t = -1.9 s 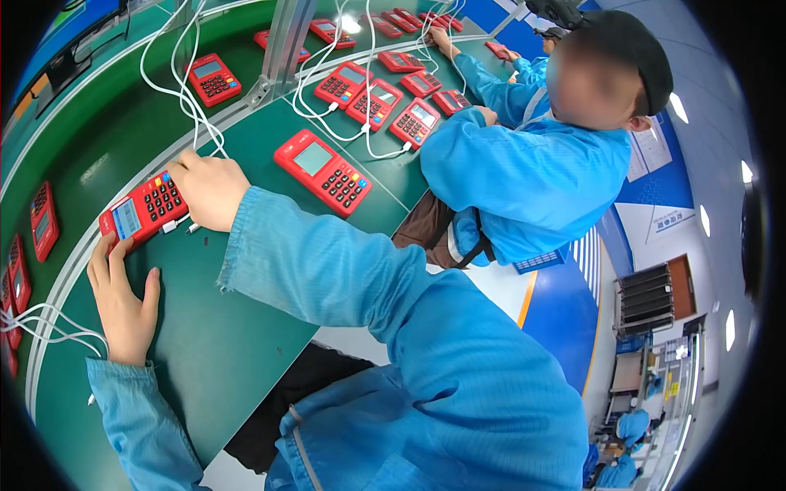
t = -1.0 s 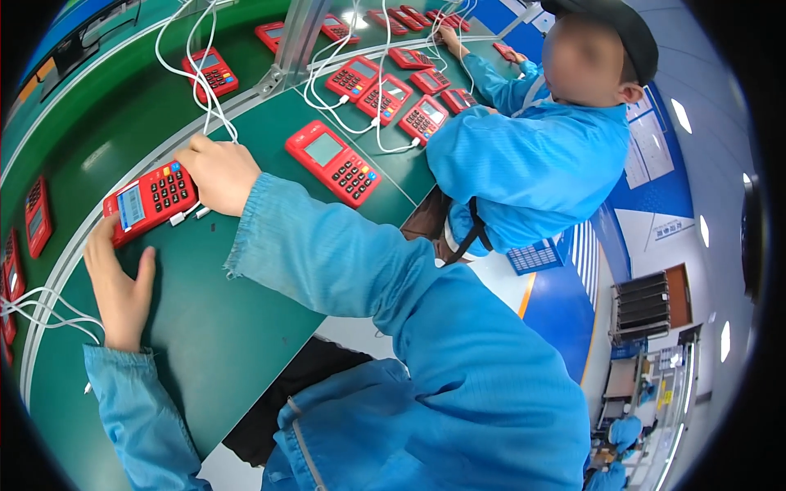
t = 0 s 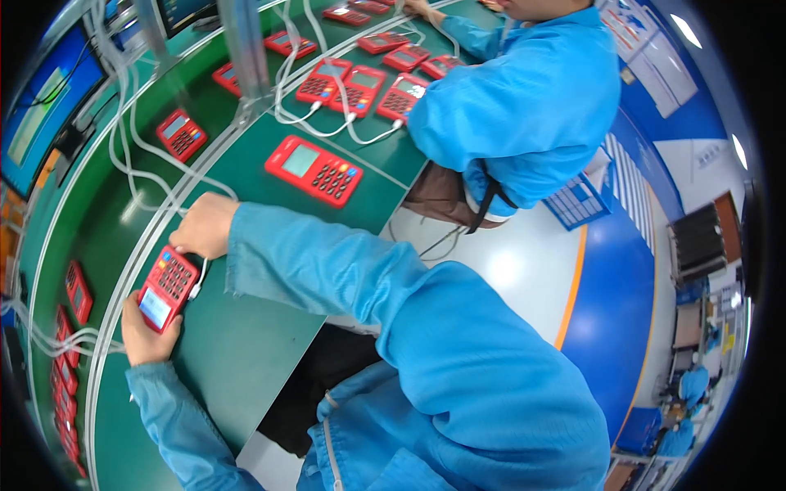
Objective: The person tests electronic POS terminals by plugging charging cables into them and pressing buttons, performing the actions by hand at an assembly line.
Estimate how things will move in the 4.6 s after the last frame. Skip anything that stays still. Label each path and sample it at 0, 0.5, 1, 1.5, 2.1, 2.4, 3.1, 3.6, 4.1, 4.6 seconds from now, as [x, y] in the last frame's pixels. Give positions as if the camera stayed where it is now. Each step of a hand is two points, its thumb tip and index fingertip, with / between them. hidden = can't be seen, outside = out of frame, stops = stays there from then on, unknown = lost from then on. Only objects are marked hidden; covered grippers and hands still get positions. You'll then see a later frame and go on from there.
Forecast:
red POS terminal: [166, 288] [115, 333] [89, 235] [89, 257] stops
red POS terminal: [181, 135] [181, 135] [181, 135] [181, 135] [182, 132] [148, 131] [138, 301] [144, 307] [136, 303] [145, 276]
white charging cable: [166, 194] [195, 177] [192, 181] [177, 186] [166, 168] [162, 159] [167, 215] [171, 213] [216, 163] [216, 163]
white charging cable: hidden [187, 253] [187, 253] [187, 253] [187, 253] [187, 253] [187, 253] [187, 253] [187, 253] [207, 262]
left hand: [172, 320]/[138, 291] [137, 349]/[105, 350] [110, 236]/[85, 263] [120, 245]/[90, 243] [165, 165]/[173, 142] [136, 167]/[121, 140] [169, 299]/[131, 258] [177, 305]/[147, 269] [162, 302]/[123, 269] [169, 285]/[131, 254]
right hand: [185, 252]/[190, 245] [191, 221]/[194, 217] [185, 225]/[186, 221] [175, 234]/[185, 232] [184, 237]/[189, 237] [171, 236]/[172, 235] [171, 253]/[170, 243] [185, 257]/[186, 253] [172, 241]/[163, 218] [209, 280]/[213, 261]

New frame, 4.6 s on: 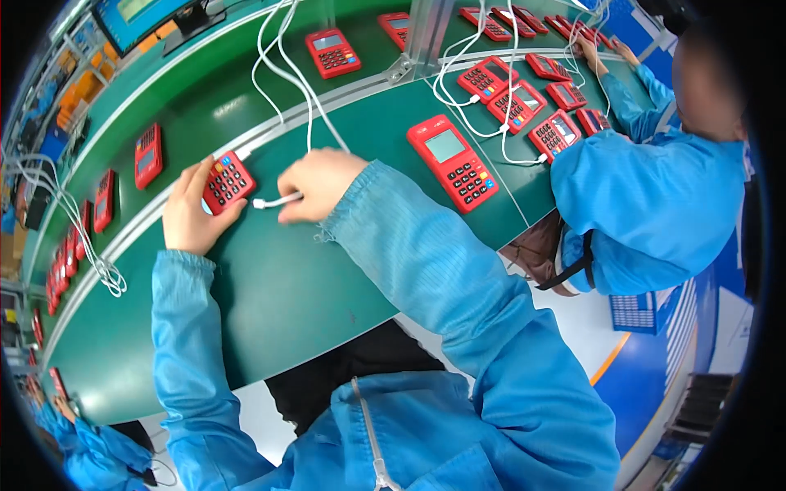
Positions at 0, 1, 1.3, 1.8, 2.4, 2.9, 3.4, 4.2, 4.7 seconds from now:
red POS terminal: [219, 187] [271, 156] stops
red POS terminal: [333, 53] [309, 55] [274, 60] [205, 222] [225, 225] [234, 226] [285, 201] stops
red POS terminal: [452, 163] [452, 163] [452, 163] [452, 163] [452, 163] [452, 163] [452, 163] [490, 163] [261, 247]
white charging cable: [289, 199] [296, 106] [299, 111] [299, 121] [319, 121] [363, 141] stops
white charging cable: hidden hidden hidden [341, 140] [341, 140] [341, 140] [398, 187] [411, 184] [420, 182]
left hand: [238, 203]/[210, 156] [313, 76]/[337, 65] [272, 75]/[279, 32] [221, 228]/[208, 165] [239, 236]/[232, 185] [254, 239]/[240, 177] [307, 213]/[313, 172] [475, 193]/[506, 129] [284, 256]/[271, 201]
right hand: [284, 219]/[297, 201] [299, 110]/[299, 115] [303, 107]/[295, 108] [252, 183]/[262, 191] [266, 203]/[277, 196] [326, 181]/[324, 110] [378, 244]/[378, 239] [373, 264]/[377, 253] [388, 246]/[394, 243]

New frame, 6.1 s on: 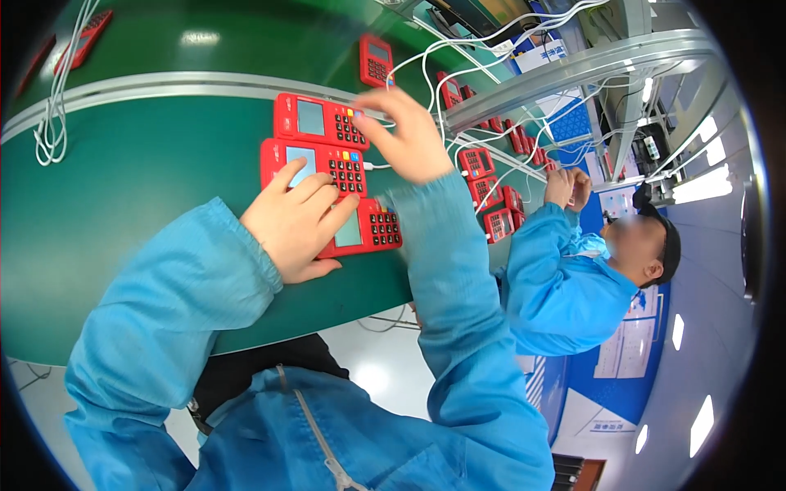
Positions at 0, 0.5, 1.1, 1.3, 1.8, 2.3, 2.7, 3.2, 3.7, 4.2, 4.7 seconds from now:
red POS terminal: [376, 61] [362, 69] [403, 115] [408, 116] [379, 121] [422, 140] [313, 254] [87, 312] [76, 306] [85, 317] [89, 319]
white charging cable: hidden [54, 141] [54, 141] [54, 141] [59, 105] [144, 174] [181, 189] [189, 193] [194, 209] [192, 225] [185, 230]
left hand: [332, 262]/[351, 197] [348, 267]/[364, 184] [301, 260]/[314, 171] [173, 134]/[144, 62] [66, 122]/[65, 117] [144, 235]/[146, 175] [192, 287]/[177, 229] [34, 342]/[38, 264] [30, 348]/[32, 272] [39, 343]/[38, 283] [41, 358]/[40, 284]
right hand: [359, 122]/[360, 104] [354, 88]/[374, 58] [364, 138]/[412, 104] [372, 136]/[412, 105] [342, 148]/[383, 107] [368, 181]/[428, 126] [317, 267]/[310, 243] [114, 328]/[86, 251] [162, 275]/[175, 266] [158, 293]/[166, 287] [162, 308]/[175, 300]

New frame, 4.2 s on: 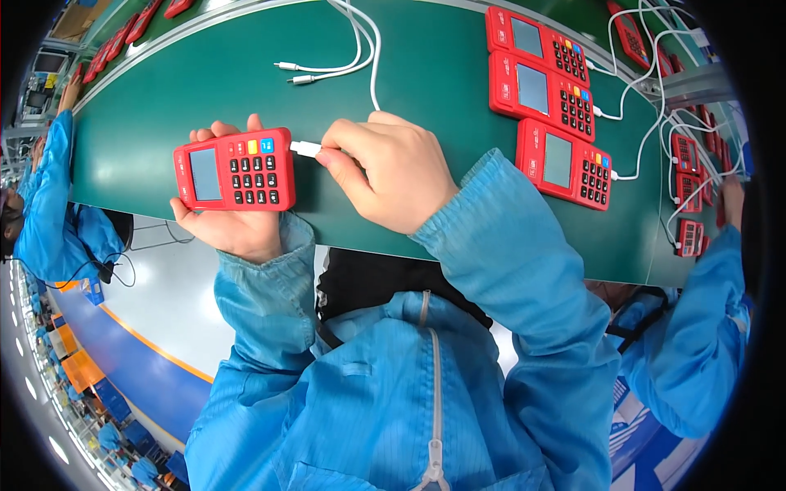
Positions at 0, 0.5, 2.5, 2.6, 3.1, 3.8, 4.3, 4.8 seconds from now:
red POS terminal: [235, 172] [242, 173] [315, 138] [314, 141] [314, 145] [304, 150] stops
red POS terminal: [629, 33] [629, 33] [629, 33] [582, 13] outside [214, 80] [216, 46] [215, 58]
white charging cable: [375, 92] [367, 99] [448, 104] stops
white charging cable: [341, 72] [341, 72] [341, 72] [341, 72] [341, 72] [341, 72] [363, 9] [355, 4]
left hand: [174, 191]/[188, 137] [167, 199]/[191, 139] [305, 184]/[281, 99] [307, 186]/[282, 103] [316, 190]/[286, 107] [160, 76]/[208, 56] [180, 55]/[204, 39] [163, 60]/[186, 41]
right hand: [323, 158]/[334, 155] [323, 174]/[340, 169] [522, 5]/outside outside outside [231, 118]/[233, 43] [326, 67]/[322, 54] [315, 30]/[321, 23]

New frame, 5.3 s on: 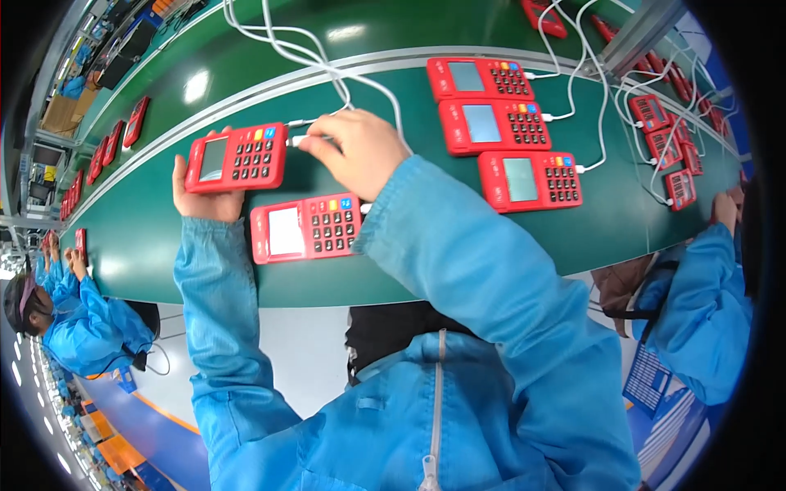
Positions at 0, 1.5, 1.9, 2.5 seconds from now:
red POS terminal: [237, 158] [226, 169] stops
left hand: [178, 157]/[211, 130] [165, 162]/[188, 136] [160, 169]/[188, 137] [168, 162]/[192, 136]
right hand: [299, 144]/[314, 139] [294, 160]/[309, 166] [289, 159]/[290, 159] [287, 152]/[287, 151]

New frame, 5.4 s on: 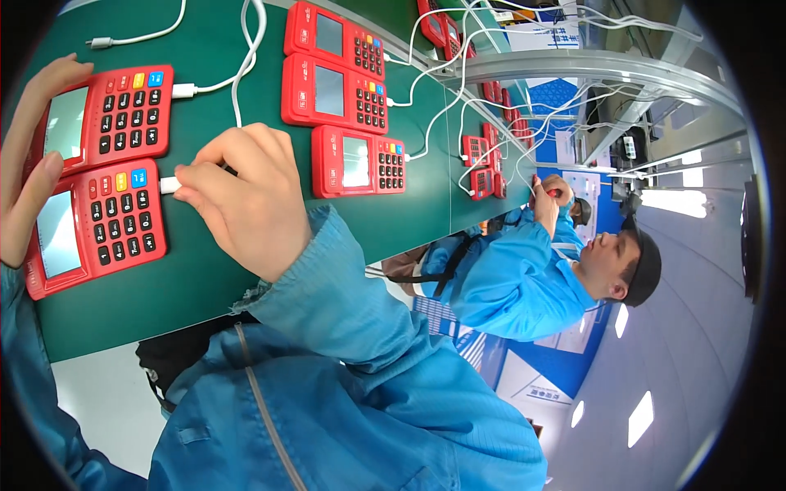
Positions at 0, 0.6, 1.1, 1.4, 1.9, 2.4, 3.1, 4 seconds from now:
red POS terminal: [104, 119] [84, 144] [72, 127] [71, 128] [81, 116] stops
red POS terminal: [452, 37] [452, 37] [451, 21] [451, 10] outside hidden hidden hidden
white charging cable: [237, 110] [218, 131] stops
white charging cable: [154, 34] [154, 34] [154, 34] [154, 34] [154, 34] [154, 34] outside outside
left hand: [61, 169]/[84, 77] [38, 90]/[85, 51] [48, 141]/[86, 79] [70, 158]/[91, 95] [79, 57]/[107, 43] unknown
right hand: [188, 195]/[188, 179] [186, 237]/[158, 198] outside outside/[424, 0] outside unknown

